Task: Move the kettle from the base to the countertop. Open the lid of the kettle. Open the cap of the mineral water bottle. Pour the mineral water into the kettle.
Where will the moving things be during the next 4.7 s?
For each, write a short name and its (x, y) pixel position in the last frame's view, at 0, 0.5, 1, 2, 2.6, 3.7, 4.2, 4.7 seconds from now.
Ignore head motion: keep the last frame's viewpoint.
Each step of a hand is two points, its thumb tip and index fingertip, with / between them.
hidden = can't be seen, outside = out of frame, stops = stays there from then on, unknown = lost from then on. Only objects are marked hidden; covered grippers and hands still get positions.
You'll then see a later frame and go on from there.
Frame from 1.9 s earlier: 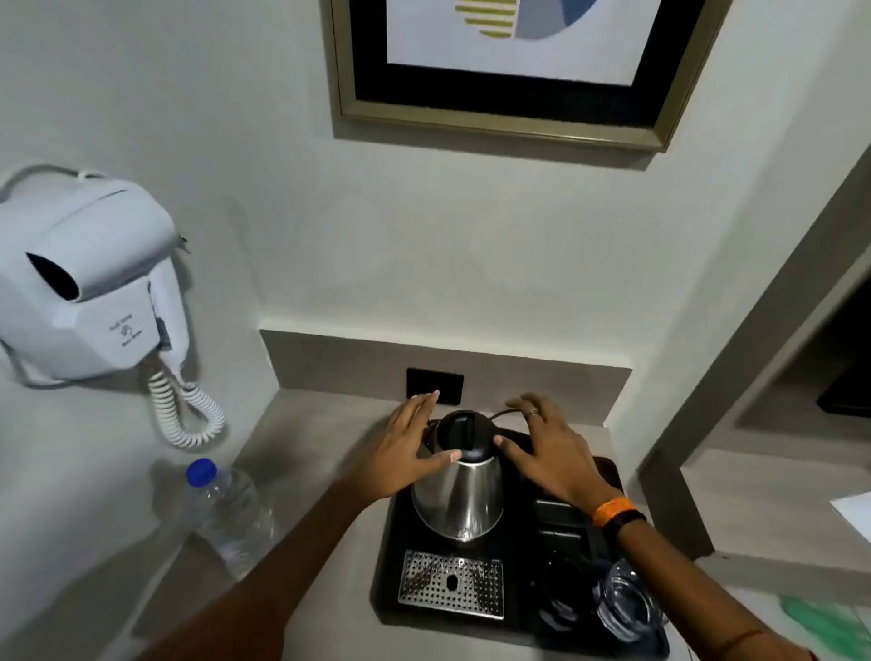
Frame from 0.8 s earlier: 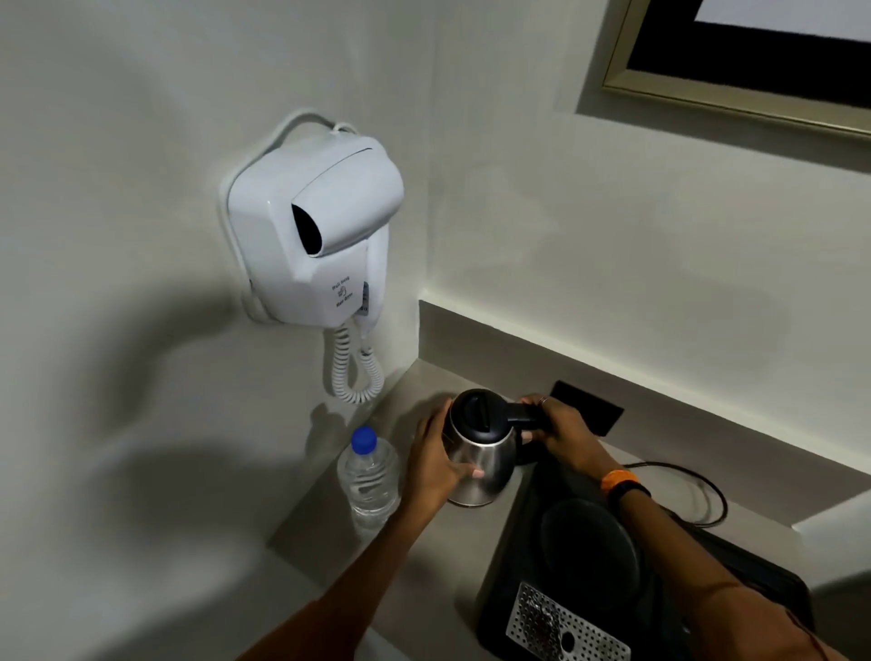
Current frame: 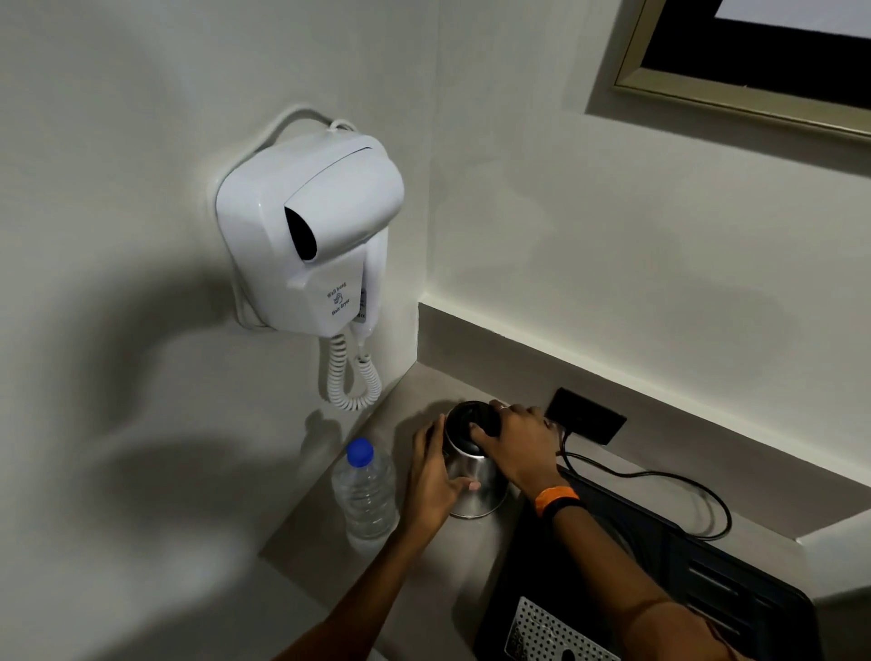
black kettle lid: (472, 425) (511, 403) stops
clear plastic water bottle: (365, 496) (365, 496) (371, 502) (381, 507) (370, 491) (403, 444) stops
blue bottle cap: (359, 451) (359, 451) (360, 452) (356, 441) hidden (381, 414) stops
left hand: (482, 489)/(441, 417) (484, 484)/(442, 413) (365, 456)/(364, 430) (397, 438)/(391, 439) (405, 518)/(354, 468) (394, 484)/(387, 421) (392, 489)/(385, 430) (391, 492)/(383, 434)
right hand: (473, 428)/(492, 411) (523, 410)/(508, 413) (523, 406)/(509, 403) (523, 407)/(508, 405) (525, 407)/(509, 404) (524, 408)/(515, 395) stops

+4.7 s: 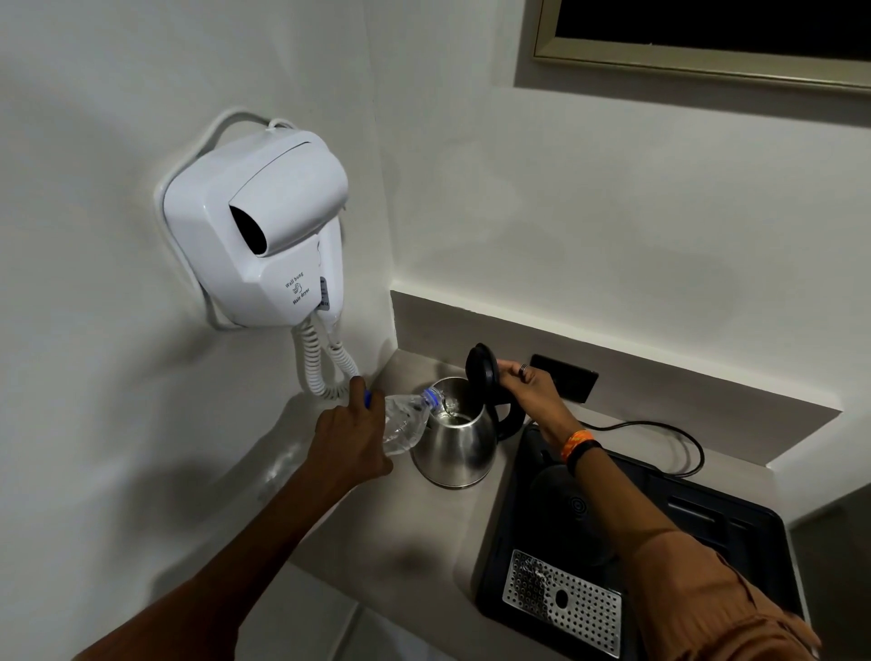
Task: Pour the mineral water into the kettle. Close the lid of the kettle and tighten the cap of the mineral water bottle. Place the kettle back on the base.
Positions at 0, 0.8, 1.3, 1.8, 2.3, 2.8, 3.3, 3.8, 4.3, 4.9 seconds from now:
stainless steel electric kettle: (455, 436) (455, 436) (455, 436) (455, 436) (455, 436) (455, 436) (455, 436) (448, 405) (574, 463) (590, 497)
black kettle lid: (482, 371) (481, 370) (482, 371) (475, 373) (450, 398) (447, 401) (455, 401) (452, 369) (585, 416) (604, 452)
clear plastic water bottle: (392, 424) (395, 428) (401, 430) (389, 449) (367, 472) (381, 480) (366, 478) stops
blue bottle cap: (367, 398) (370, 403) (366, 409) (348, 428) (329, 447) (342, 439) (355, 432) stops
left hand: (380, 467)/(366, 415) (378, 467)/(368, 416) (394, 471)/(373, 418) (408, 470)/(372, 432) (389, 469)/(342, 433) (374, 425)/(386, 417) (373, 430)/(363, 394) (468, 449)/(406, 396) (583, 514)/(531, 414) (599, 543)/(543, 443)
right hand: (495, 372)/(486, 363) (494, 374)/(485, 366) (496, 374)/(484, 365) (489, 378)/(477, 363) (455, 399)/(455, 376) (455, 401)/(453, 377) (498, 408)/(487, 379) (507, 395)/(503, 362) (649, 467)/(658, 426) (666, 503)/(671, 461)

